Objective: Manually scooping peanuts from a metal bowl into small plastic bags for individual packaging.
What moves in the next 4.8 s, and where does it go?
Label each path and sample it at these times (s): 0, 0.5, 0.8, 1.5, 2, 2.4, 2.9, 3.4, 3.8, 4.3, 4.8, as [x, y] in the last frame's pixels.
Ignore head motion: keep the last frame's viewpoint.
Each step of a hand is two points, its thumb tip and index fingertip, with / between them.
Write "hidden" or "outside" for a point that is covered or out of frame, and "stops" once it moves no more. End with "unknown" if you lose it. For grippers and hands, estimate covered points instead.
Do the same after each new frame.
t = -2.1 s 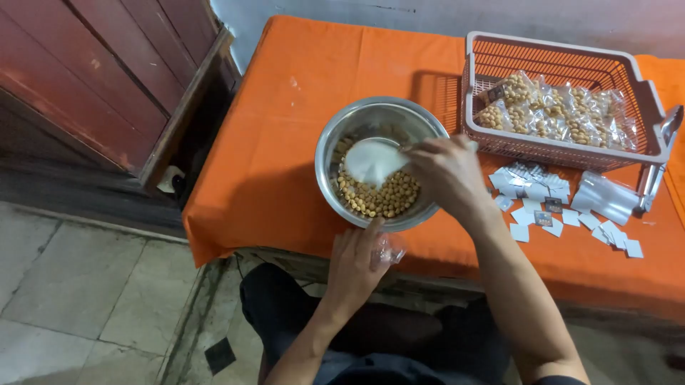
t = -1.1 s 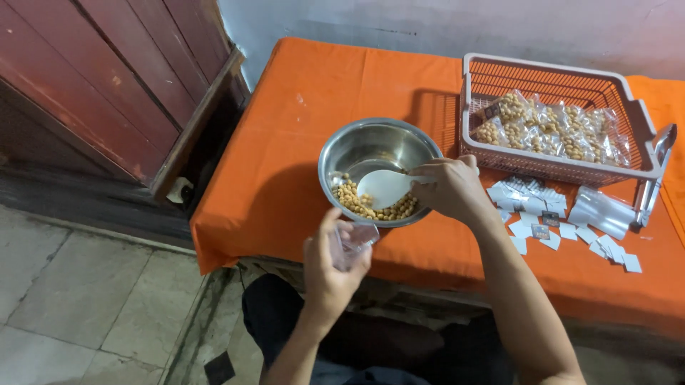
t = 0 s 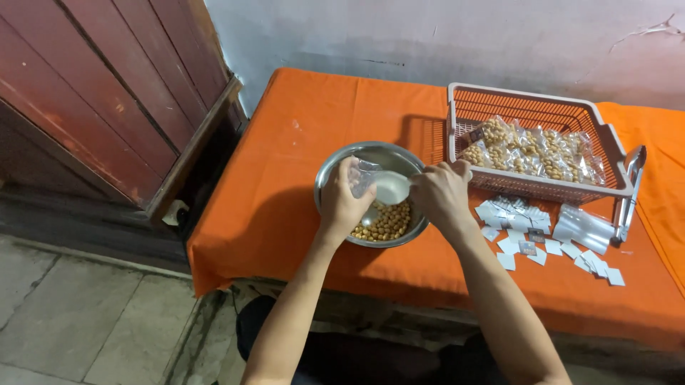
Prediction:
white plastic spoon: [397, 187] [387, 210] [411, 180] [386, 153] [369, 213] [401, 185] [403, 188] [393, 148] [377, 211] [414, 163] [398, 167]
right hand: [412, 188]/[412, 185] [401, 205]/[404, 198] [432, 178]/[434, 173] [409, 157]/[408, 153] [381, 205]/[383, 205] [416, 187]/[417, 183] [422, 186]/[425, 184] [413, 152]/[414, 147] [391, 206]/[394, 202] [438, 163]/[443, 160] [417, 171]/[421, 170]

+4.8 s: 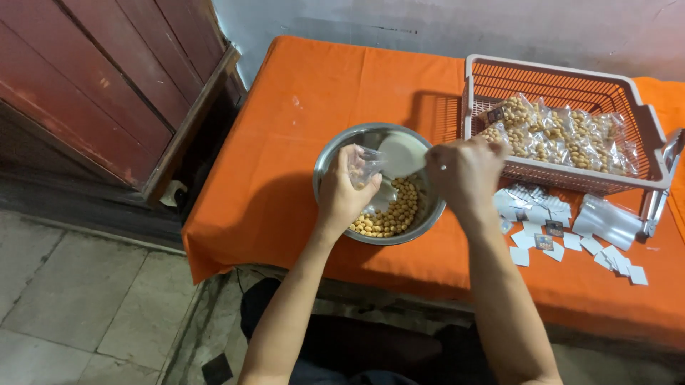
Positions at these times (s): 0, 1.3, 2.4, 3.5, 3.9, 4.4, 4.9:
white plastic spoon: [409, 155] [412, 137] [424, 146] [378, 199] [422, 153] [416, 137] [384, 203]
right hand: [430, 160]/[435, 159] [431, 144]/[439, 138] [448, 145]/[456, 139] [390, 193]/[396, 194] [444, 156]/[451, 149] [429, 142]/[440, 139] [399, 198]/[399, 192]

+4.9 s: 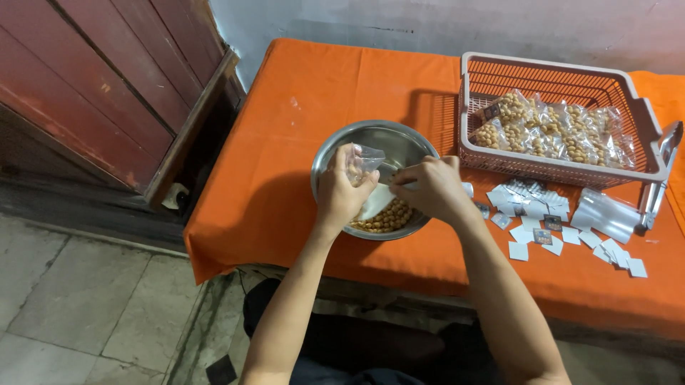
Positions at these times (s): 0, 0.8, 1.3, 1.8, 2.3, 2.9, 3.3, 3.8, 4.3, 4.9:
white plastic spoon: [382, 198] [401, 141] [392, 179] [395, 187] [409, 140] [393, 182] [393, 190] [414, 178] [399, 141] [377, 204]
right hand: [397, 193]/[397, 187] [424, 143]/[431, 134] [408, 175]/[409, 176] [412, 184]/[419, 180] [429, 141]/[436, 131] [410, 172]/[411, 178] [411, 186]/[419, 181] [432, 174]/[440, 169] [422, 147]/[428, 138] [391, 198]/[395, 192]

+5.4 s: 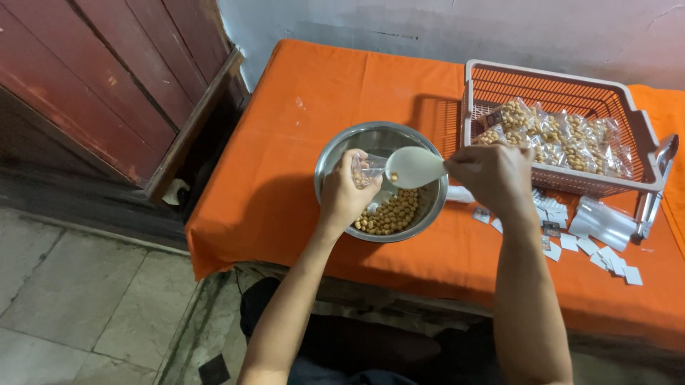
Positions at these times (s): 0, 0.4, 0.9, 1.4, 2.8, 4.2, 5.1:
white plastic spoon: [421, 167] [399, 145] [376, 204] [424, 166] [416, 184] [409, 189] [415, 144]
right hand: [440, 168]/[449, 163] [421, 150]/[428, 143] [385, 194]/[392, 192] [448, 163]/[456, 161] [438, 178]/[442, 174] [432, 185]/[435, 177] [437, 138]/[436, 141]

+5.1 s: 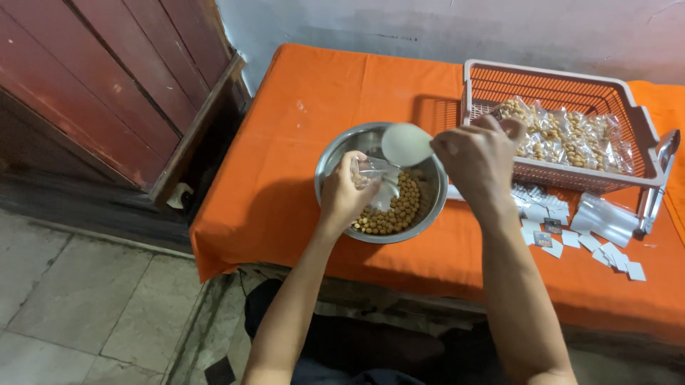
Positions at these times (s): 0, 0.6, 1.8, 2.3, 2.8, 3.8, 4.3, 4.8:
white plastic spoon: [413, 145] [409, 187] [387, 206] [431, 160] [402, 132] [422, 186] [403, 138] [380, 200]
right hand: [435, 139]/[434, 143] [432, 181]/[436, 175] [399, 198]/[407, 192] [461, 152]/[469, 144] [425, 129]/[428, 127] [445, 177]/[452, 174] [428, 137]/[434, 130] [397, 193]/[397, 188]

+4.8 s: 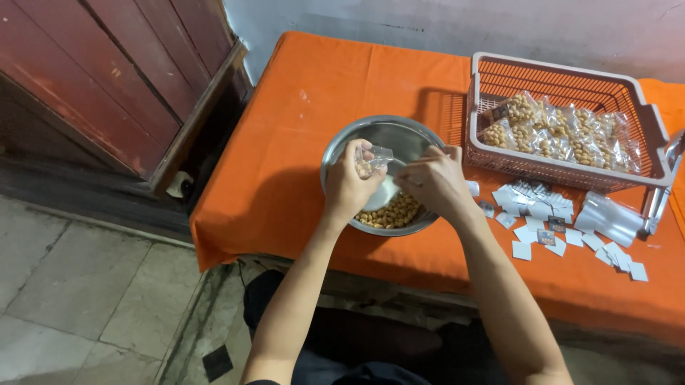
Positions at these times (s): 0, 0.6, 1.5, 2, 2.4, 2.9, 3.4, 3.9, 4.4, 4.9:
white plastic spoon: [384, 191] [431, 169] [398, 169] [407, 194] [438, 162] [396, 142] [407, 138] [395, 195] [387, 202] [387, 202]
small clear plastic bag: [371, 161] [372, 162] [371, 161] [371, 161] [374, 164] [371, 164] [371, 165] [371, 165] [376, 166] [394, 177]
left hand: [385, 173]/[369, 150] [385, 172]/[369, 151] [385, 170]/[368, 148] [384, 171]/[369, 149] [385, 175]/[372, 149] [388, 172]/[371, 156] [387, 172]/[371, 151] [386, 172]/[372, 150] [399, 173]/[380, 150] [394, 174]/[391, 162]
right hand: [401, 184]/[401, 180] [460, 163]/[463, 158] [414, 164]/[415, 160] [431, 182]/[436, 177] [472, 153]/[473, 139] [423, 137]/[425, 134] [438, 141]/[437, 141] [410, 178]/[411, 172] [392, 170]/[391, 166] [409, 164]/[402, 162]

